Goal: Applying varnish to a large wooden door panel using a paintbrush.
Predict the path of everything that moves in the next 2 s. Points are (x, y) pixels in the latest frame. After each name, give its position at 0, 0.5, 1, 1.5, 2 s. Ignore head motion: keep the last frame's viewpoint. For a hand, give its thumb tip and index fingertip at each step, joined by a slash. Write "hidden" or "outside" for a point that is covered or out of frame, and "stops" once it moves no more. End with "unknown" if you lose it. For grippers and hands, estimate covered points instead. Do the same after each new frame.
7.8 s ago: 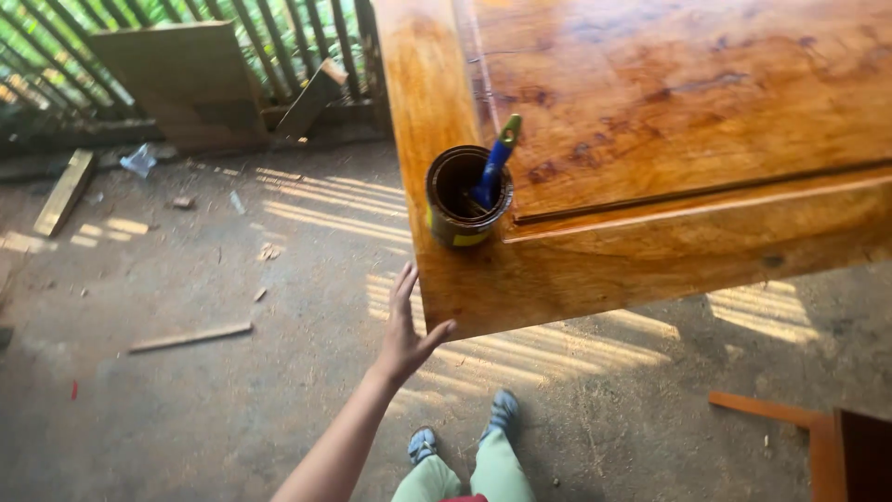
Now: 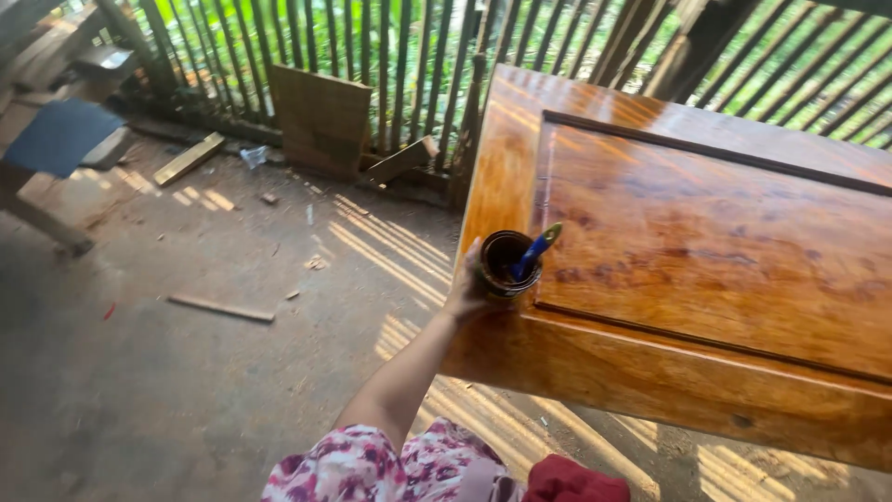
green and yellow varnish can with brush: (507, 266) (501, 288) (728, 394) outside outside
left hand: (514, 300)/(478, 238) (510, 324)/(488, 265) (735, 439)/(720, 363) outside outside

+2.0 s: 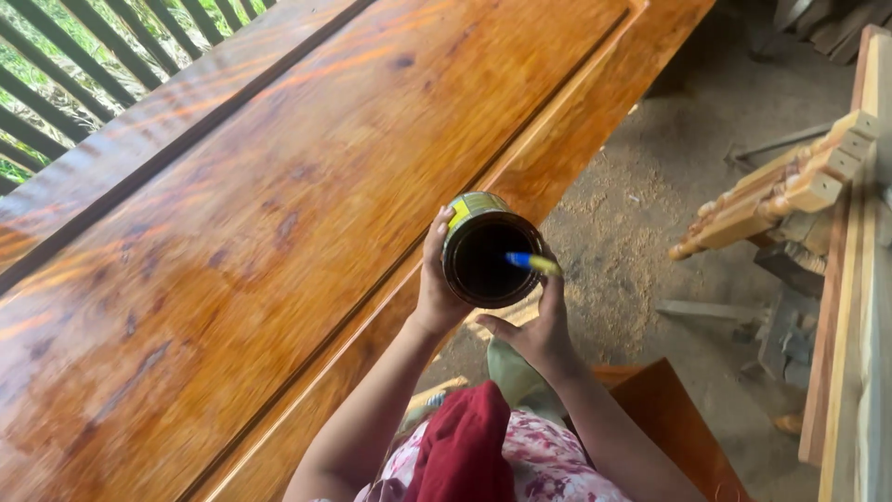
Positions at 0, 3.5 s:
left hand: (502, 285)/(443, 230) (698, 101)/(665, 121)

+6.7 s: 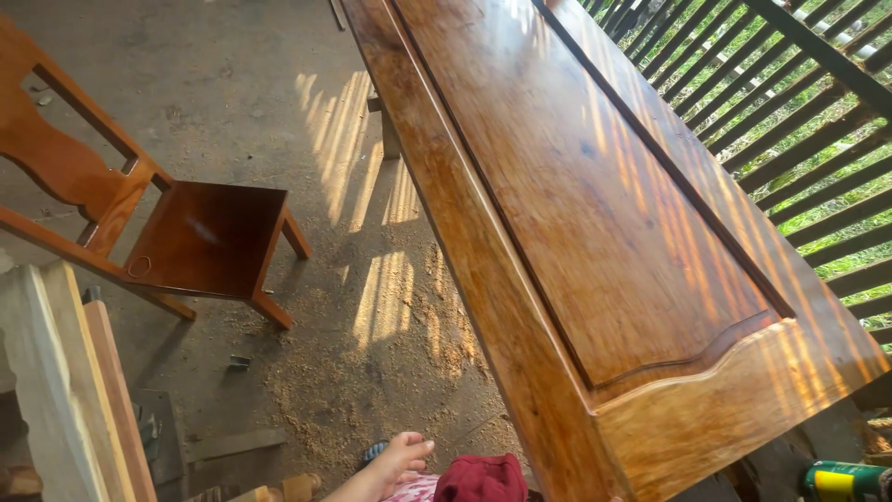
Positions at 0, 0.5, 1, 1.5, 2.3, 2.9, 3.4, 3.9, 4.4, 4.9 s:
left hand: (432, 441)/(419, 436) (394, 399)/(387, 396) (370, 388)/(365, 381) (404, 422)/(399, 404) (384, 435)/(383, 423) (383, 447)/(385, 434) (381, 445)/(374, 449) (378, 456)/(380, 438) (471, 472)/(471, 461) (415, 436)/(424, 449)

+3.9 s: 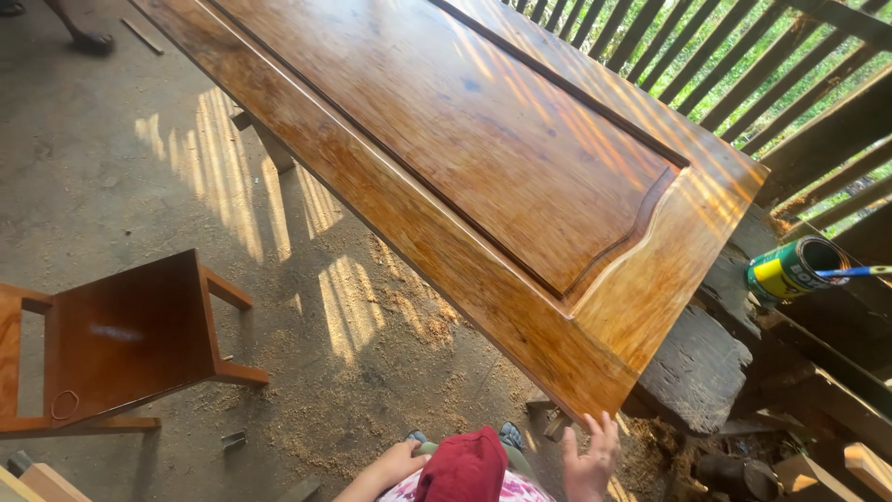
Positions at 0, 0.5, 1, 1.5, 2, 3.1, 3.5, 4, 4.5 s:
large wooden door panel: (453, 146) (453, 146) (453, 146) (453, 146) (525, 189) (459, 236) (453, 254) (452, 330) (577, 359)
left hand: (429, 457)/(421, 441) (516, 425)/(510, 416) (456, 421)/(467, 428) (545, 390)/(490, 384) (576, 426)/(570, 420) outside/(510, 500) outside outside outside
right hand: (566, 428)/(583, 416) (610, 416)/(622, 410) (765, 304)/(764, 237) (710, 332)/(696, 340) (623, 378)/(601, 388) (585, 452)/(562, 459) (600, 410)/(578, 410) (624, 459)/(589, 460) (734, 370)/(665, 358)

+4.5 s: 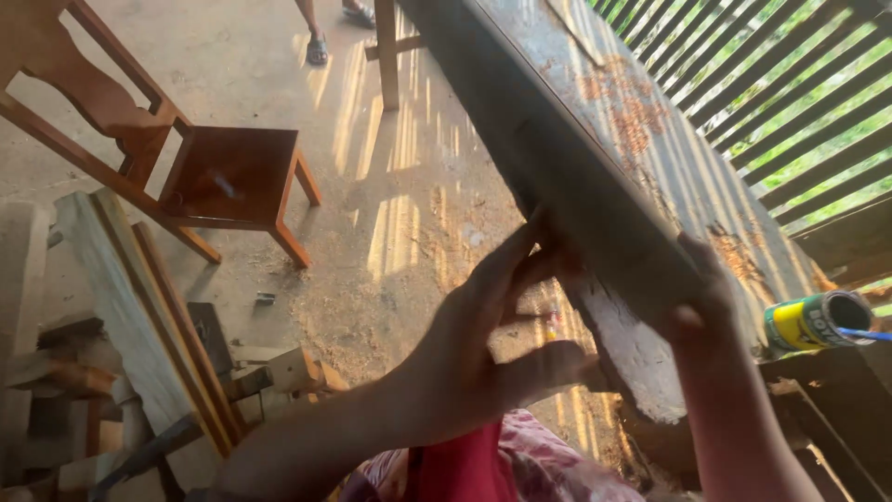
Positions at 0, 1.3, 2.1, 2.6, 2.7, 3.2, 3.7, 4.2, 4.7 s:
large wooden door panel: (557, 146) (669, 41) (673, 66) (604, 36) (613, 48) (610, 69) (608, 100) (610, 102) (588, 107)
left hand: (573, 362)/(542, 213) (534, 290)/(549, 244) (606, 155)/(620, 85) outside outside outside (613, 277)/(579, 255) (620, 315)/(587, 299) (684, 326)/(649, 257)
right hand: (688, 232)/(640, 223) outside (810, 222)/(821, 192) (804, 243)/(805, 223) (816, 247)/(820, 227) (789, 273)/(782, 258) (787, 300)/(764, 288) outside outside

